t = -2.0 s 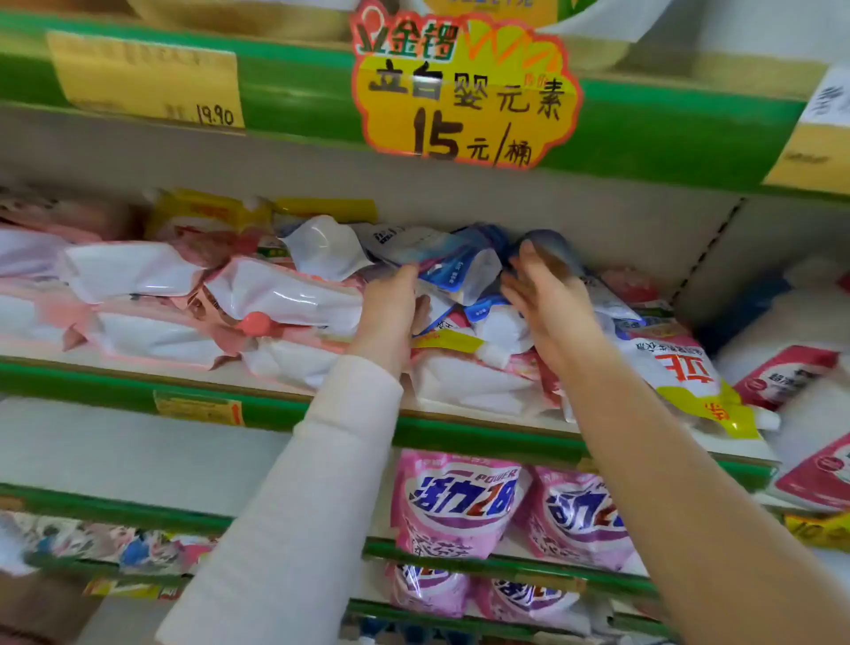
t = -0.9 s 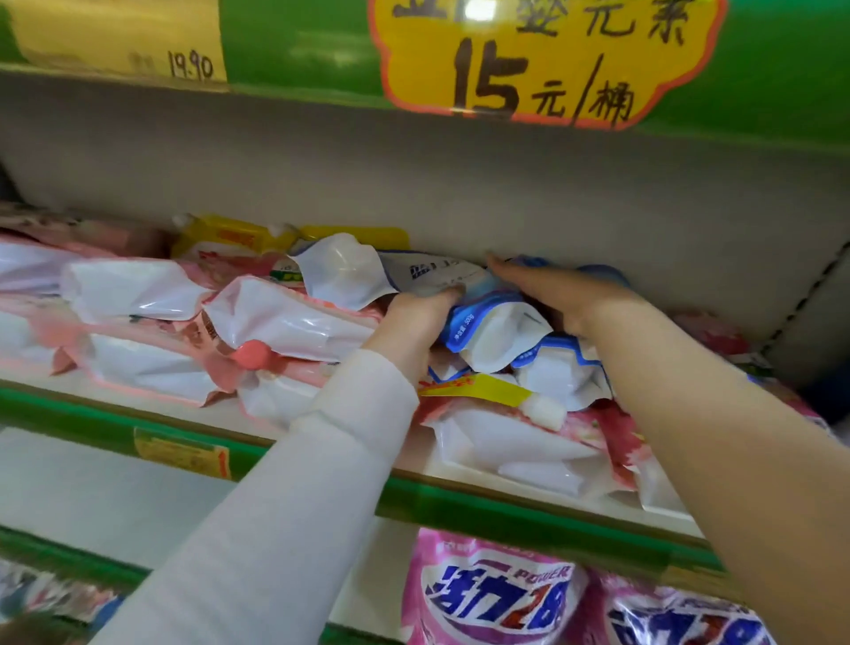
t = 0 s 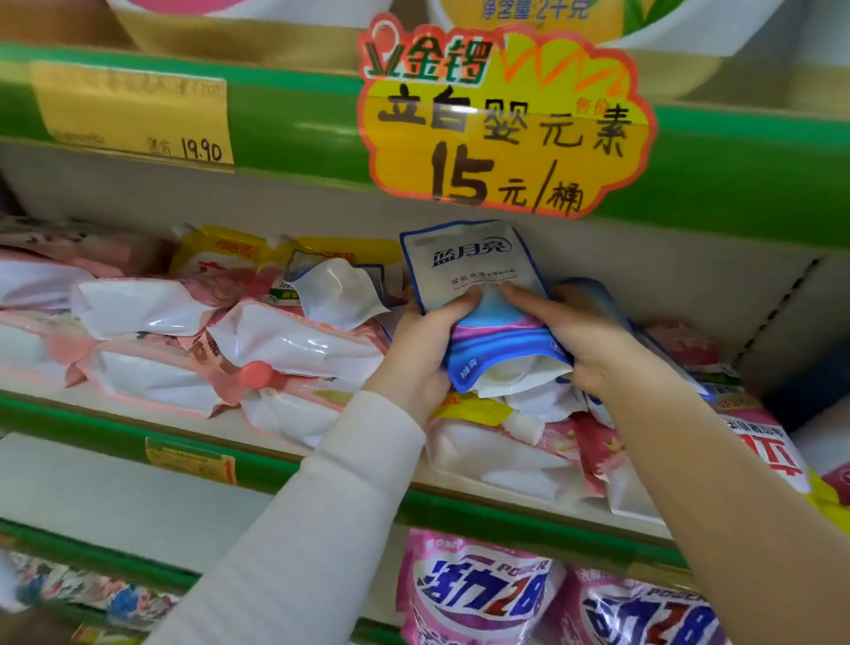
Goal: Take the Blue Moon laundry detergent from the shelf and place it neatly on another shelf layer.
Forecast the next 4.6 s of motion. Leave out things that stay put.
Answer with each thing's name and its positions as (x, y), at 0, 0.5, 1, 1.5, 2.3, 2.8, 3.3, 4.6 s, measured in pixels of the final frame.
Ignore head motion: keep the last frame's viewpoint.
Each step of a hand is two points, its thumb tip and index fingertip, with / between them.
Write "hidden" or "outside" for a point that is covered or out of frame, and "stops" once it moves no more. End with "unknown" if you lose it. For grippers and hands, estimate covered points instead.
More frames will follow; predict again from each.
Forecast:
blue and white Blue Moon detergent pouch: (483, 309) (471, 324) (376, 402) (259, 593) hidden hidden hidden hidden
left hand: (483, 298)/(474, 284) (470, 312)/(453, 295) (356, 392)/(351, 367) (232, 603)/(211, 559) unknown
right hand: (490, 284)/(503, 291) (495, 310)/(501, 294) (406, 386)/(413, 354) (288, 564)/(284, 537) unknown

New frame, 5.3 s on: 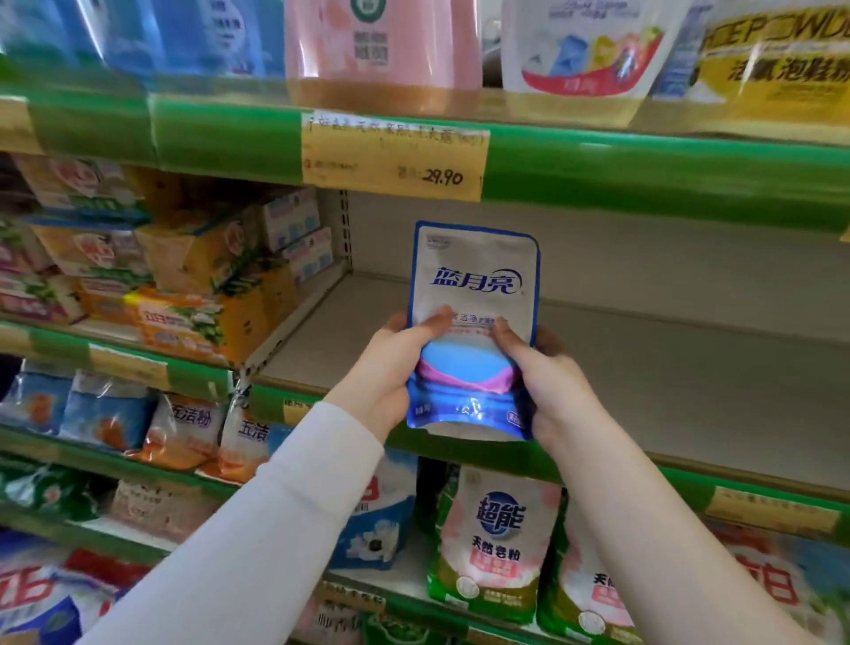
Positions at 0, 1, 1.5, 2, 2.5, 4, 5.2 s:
blue and white Blue Moon detergent pouch: (473, 330) (423, 245) (409, 227) (406, 230) (408, 228) (404, 244) hidden
left hand: (455, 313)/(448, 312) (406, 245)/(410, 235) (394, 232)/(396, 216) (390, 240)/(390, 219) (398, 266)/(391, 237) (394, 280)/(380, 264) outside
right hand: (488, 319)/(500, 320) (425, 251)/(434, 247) (415, 242)/(424, 227) (411, 247)/(419, 230) (404, 264)/(420, 239) (414, 289)/(475, 276) outside

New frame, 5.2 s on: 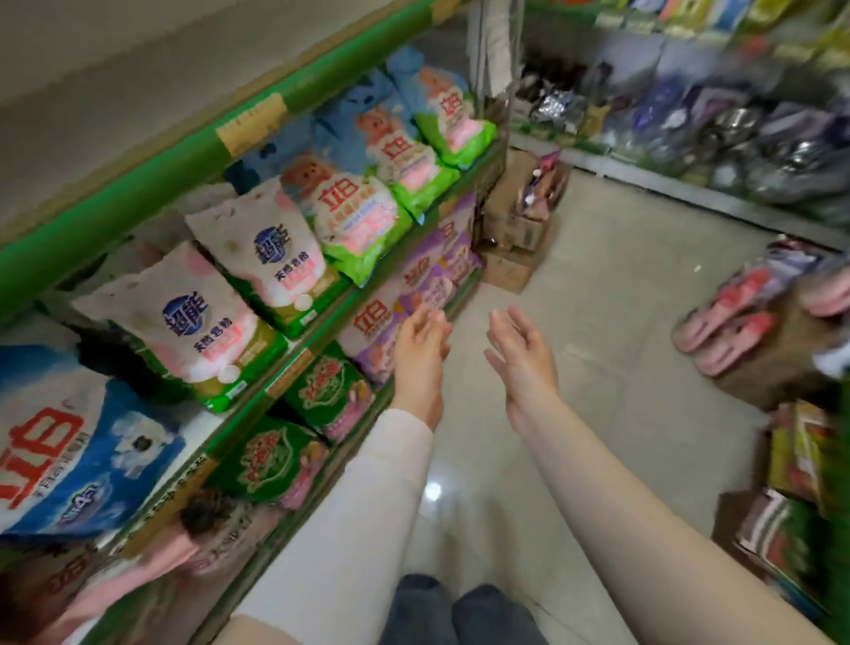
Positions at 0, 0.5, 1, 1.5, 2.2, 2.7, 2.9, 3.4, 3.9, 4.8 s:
left hand: (443, 319)/(433, 304) (727, 400)/(709, 383) outside outside unknown
right hand: (489, 316)/(504, 308) (765, 430)/(764, 429) outside outside unknown

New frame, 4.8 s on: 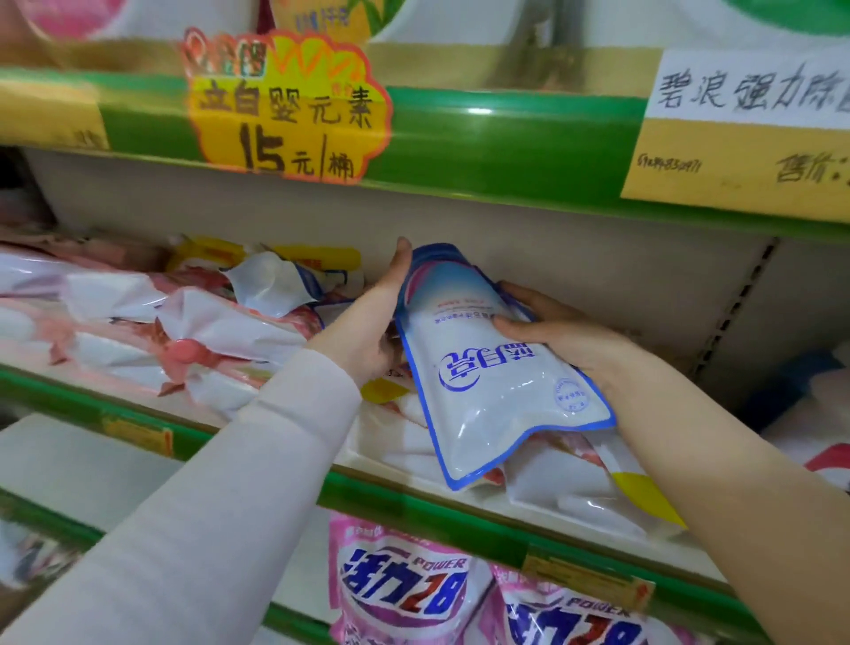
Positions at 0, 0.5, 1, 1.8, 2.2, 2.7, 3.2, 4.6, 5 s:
blue and white Blue Moon detergent pouch: (485, 362) (390, 463) (337, 496) (248, 555) (267, 561) (259, 557) outside outside hidden
left hand: (414, 236)/(445, 282) (295, 298)/(332, 339) (222, 387)/(257, 385) (75, 480)/(165, 475) (80, 616)/(175, 573) outside/(171, 610) outside unknown
right hand: (489, 321)/(486, 285) (381, 417)/(368, 348) (325, 436)/(302, 396) (234, 465)/(215, 482) (232, 499)/(216, 502) (185, 524)/(184, 527) outside/(68, 202) unknown

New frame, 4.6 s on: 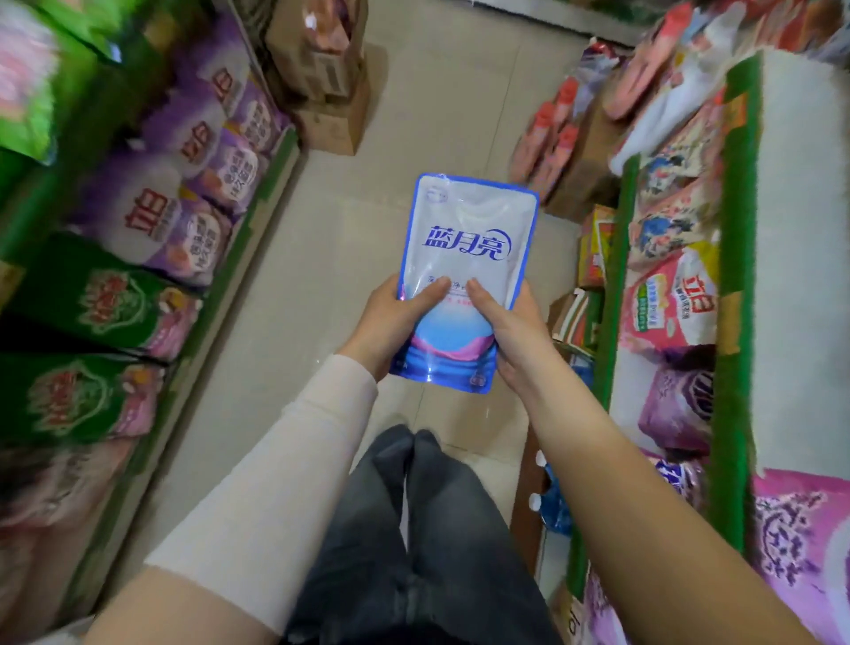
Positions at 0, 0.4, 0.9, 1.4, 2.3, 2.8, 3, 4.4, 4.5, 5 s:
blue and white Blue Moon detergent pouch: (465, 282) (355, 316) (179, 360) (46, 308) outside outside outside outside outside outside
left hand: (449, 282)/(449, 276) (315, 334)/(311, 333) (58, 422)/(57, 415) outside unknown
right hand: (462, 286)/(473, 268) (341, 334)/(346, 311) (93, 401)/(93, 377) outside unknown

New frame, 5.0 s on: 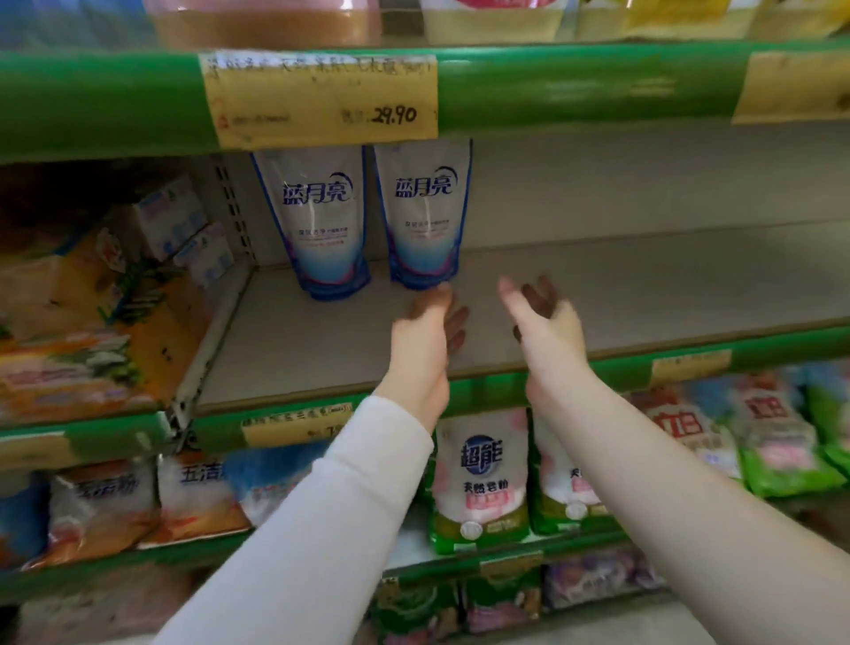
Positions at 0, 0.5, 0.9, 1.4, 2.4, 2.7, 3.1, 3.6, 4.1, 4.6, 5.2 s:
left hand: (447, 289)/(447, 291) (628, 531)/(622, 514) outside outside unknown
right hand: (500, 278)/(536, 280) (732, 585)/(709, 557) outside outside unknown

